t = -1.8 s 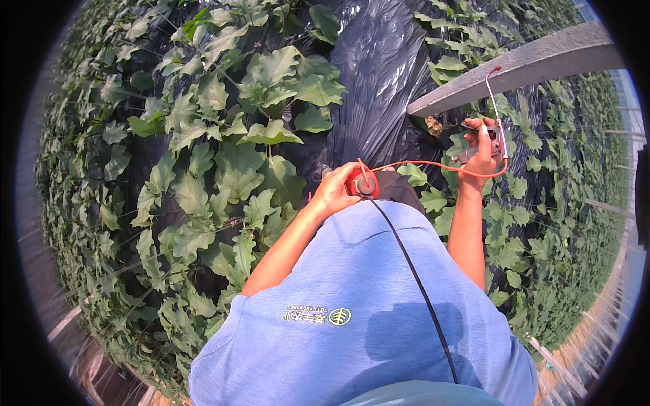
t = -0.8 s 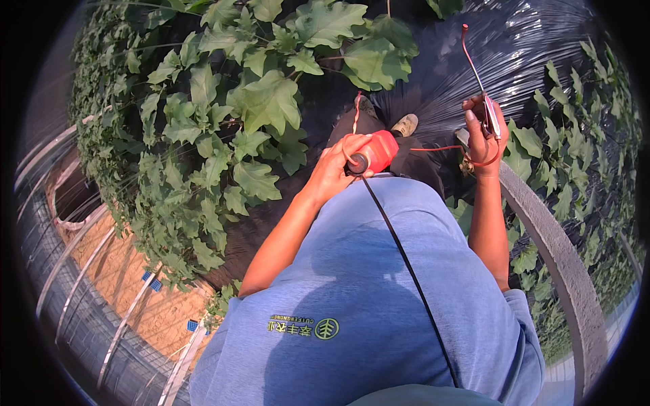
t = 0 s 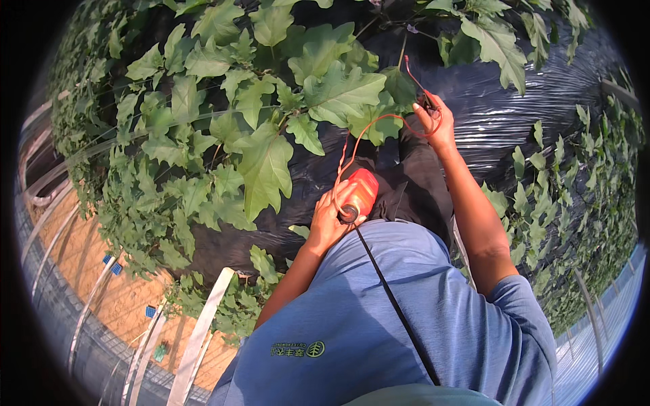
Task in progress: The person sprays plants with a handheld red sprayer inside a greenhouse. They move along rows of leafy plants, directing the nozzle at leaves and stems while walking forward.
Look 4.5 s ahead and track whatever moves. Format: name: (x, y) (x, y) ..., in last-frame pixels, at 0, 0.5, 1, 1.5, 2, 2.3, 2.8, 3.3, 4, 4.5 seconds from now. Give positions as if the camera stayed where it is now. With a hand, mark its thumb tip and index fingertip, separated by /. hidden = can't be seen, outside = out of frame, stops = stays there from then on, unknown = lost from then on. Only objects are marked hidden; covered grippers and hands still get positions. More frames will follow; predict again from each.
red sprayer bottle: (359, 195) (380, 208) (381, 198) (379, 196) (375, 177) (402, 152) (524, 141) (524, 141) (524, 141) (534, 81)
spray gun with thin red-tipped wand: (428, 104) (388, 33) (392, 34) (424, 67) (452, 109) (494, 145) (557, 159) (592, 125) (565, 42) (533, 6)
left hand: (363, 221)/(354, 184) (390, 220)/(369, 195) (390, 208)/(370, 185) (389, 210)/(370, 184) (386, 201)/(373, 162) (397, 183)/(400, 130) (350, 211)/(338, 198) (412, 139)/(401, 130) (519, 59)/(508, 42) (571, 87)/(565, 65)
right hand: (413, 104)/(418, 96) (372, 31)/(375, 34) (377, 31)/(381, 33) (413, 63)/(419, 64) (440, 103)/(443, 100) (484, 140)/(487, 136) (554, 148)/(554, 147) (588, 116)/(586, 116) (564, 36)/(562, 37) (533, 2)/(529, 4)

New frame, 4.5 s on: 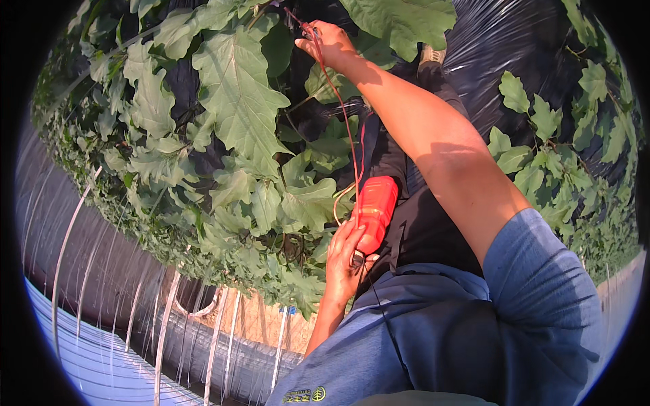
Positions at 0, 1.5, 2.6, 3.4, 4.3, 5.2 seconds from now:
red sprayer bottle: (374, 214) (500, 19) hidden hidden hidden hidden
left hand: (378, 257)/(364, 225) (571, 52)/outside unknown

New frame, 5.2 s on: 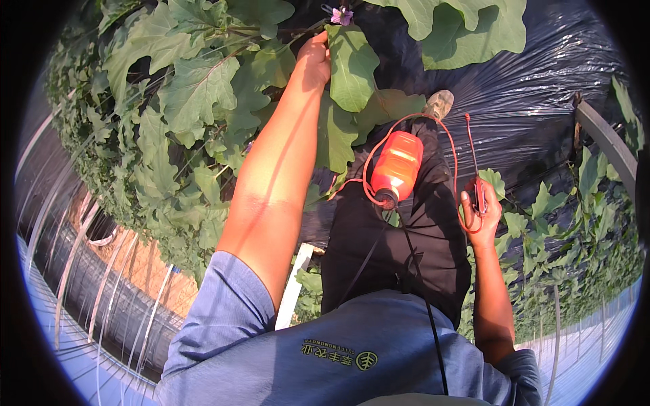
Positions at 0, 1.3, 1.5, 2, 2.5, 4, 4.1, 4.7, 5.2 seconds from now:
red sprayer bottle: (397, 167) (397, 167) (397, 167) (397, 167) (397, 167) (539, 107) (544, 106) (623, 129) (607, 119)
spray gun with thin red-tipped wand: (478, 195) (485, 210) (485, 213) (515, 230) (577, 217) (622, 114) (626, 115) hidden hidden
left hand: (323, 26)/(334, 27) (307, 28)/(303, 27) (309, 32)/(307, 31) (343, 148)/(338, 135) (447, 276)/(473, 211) unknown
right hand: (463, 193)/(473, 180) (470, 204)/(480, 194) (470, 205)/(481, 194) (501, 219)/(515, 206) (567, 202)/(582, 193) (611, 100)/(618, 91) (617, 102)/(623, 94) unknown

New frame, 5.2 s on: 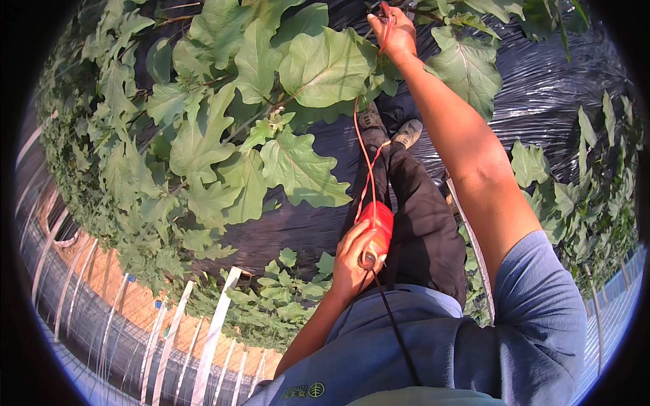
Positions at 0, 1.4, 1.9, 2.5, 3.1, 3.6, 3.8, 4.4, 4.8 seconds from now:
red sprayer bottle: (374, 232) (383, 221) (417, 194) (561, 159) (620, 124) hidden hidden hidden hidden
spray gun with thin red-tipped wand: (385, 14) (429, 95) (554, 162) (620, 182) hidden hidden hidden hidden hidden
left hand: (383, 257)/(375, 231) (396, 253)/(389, 222) (463, 247)/(483, 204) (599, 215)/(618, 178) unknown
right hand: (363, 16)/(376, 11) (411, 98)/(419, 92) (542, 153)/(552, 148) (619, 174)/(622, 165) unknown

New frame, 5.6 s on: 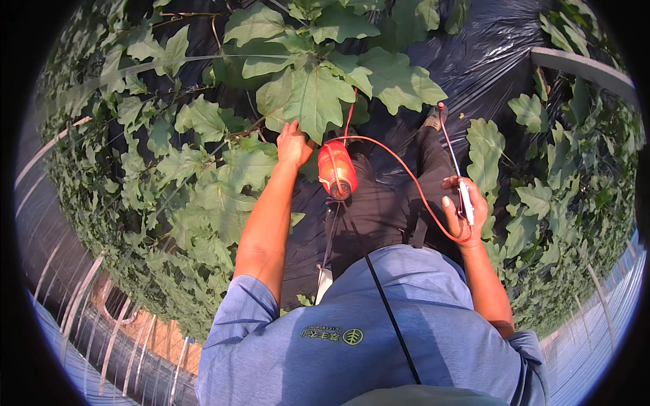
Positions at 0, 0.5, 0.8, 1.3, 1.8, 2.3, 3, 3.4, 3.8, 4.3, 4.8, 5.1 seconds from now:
red sprayer bottle: (337, 171) (337, 171) (442, 145) (445, 137) (457, 120) (490, 71) (551, 30) outside hidden hidden hidden hidden
spray gun with thin red-tipped wand: (464, 202) (528, 125) (537, 78) (470, 9) (470, 1) (542, 21) outside hidden hidden hidden hidden hidden
left hand: (311, 144)/(303, 127) (415, 201)/(396, 153) (507, 170)/(505, 118) (506, 133)/(496, 94) (520, 107)/(500, 68) (548, 53)/(534, 27) unknown
right hand: (443, 198)/(452, 180) (516, 125)/(519, 110) (528, 76)/(530, 63) (462, 7)/(462, 3) (465, 3)/outside (536, 19)/(536, 14) outside unknown

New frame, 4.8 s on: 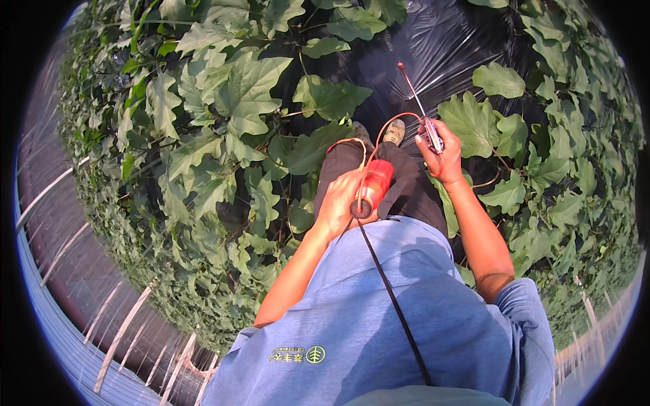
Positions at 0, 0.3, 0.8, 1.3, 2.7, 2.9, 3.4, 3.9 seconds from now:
red sprayer bottle: (373, 187) (372, 128) (356, 60) outside outside stops
spray gun with thin red-tipped wand: (433, 136) (442, 89) (435, 21) outside outside outside outside outside
left hand: (372, 210)/(367, 172) (389, 151)/(372, 105) (380, 72)/(357, 25) outside outside outside outside outside
right hand: (418, 138)/(423, 122) (423, 91)/(429, 75) (417, 22)/(422, 10) outside outside outside outside outside

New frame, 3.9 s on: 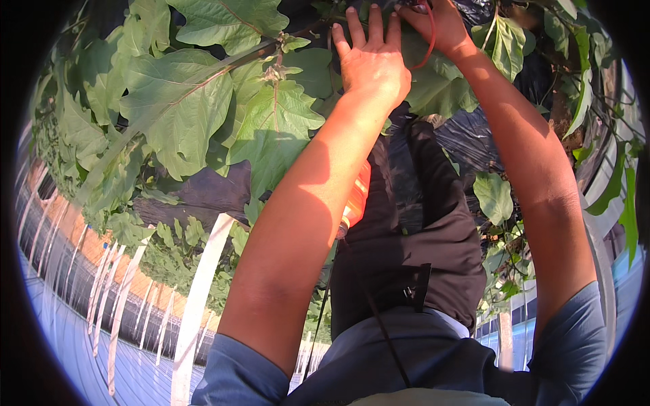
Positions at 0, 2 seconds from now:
spray gun with thin red-tipped wand: (418, 5) (541, 138)
left hand: (399, 64)/(392, 12) outside
right hand: (399, 5)/outside (544, 144)/(540, 131)

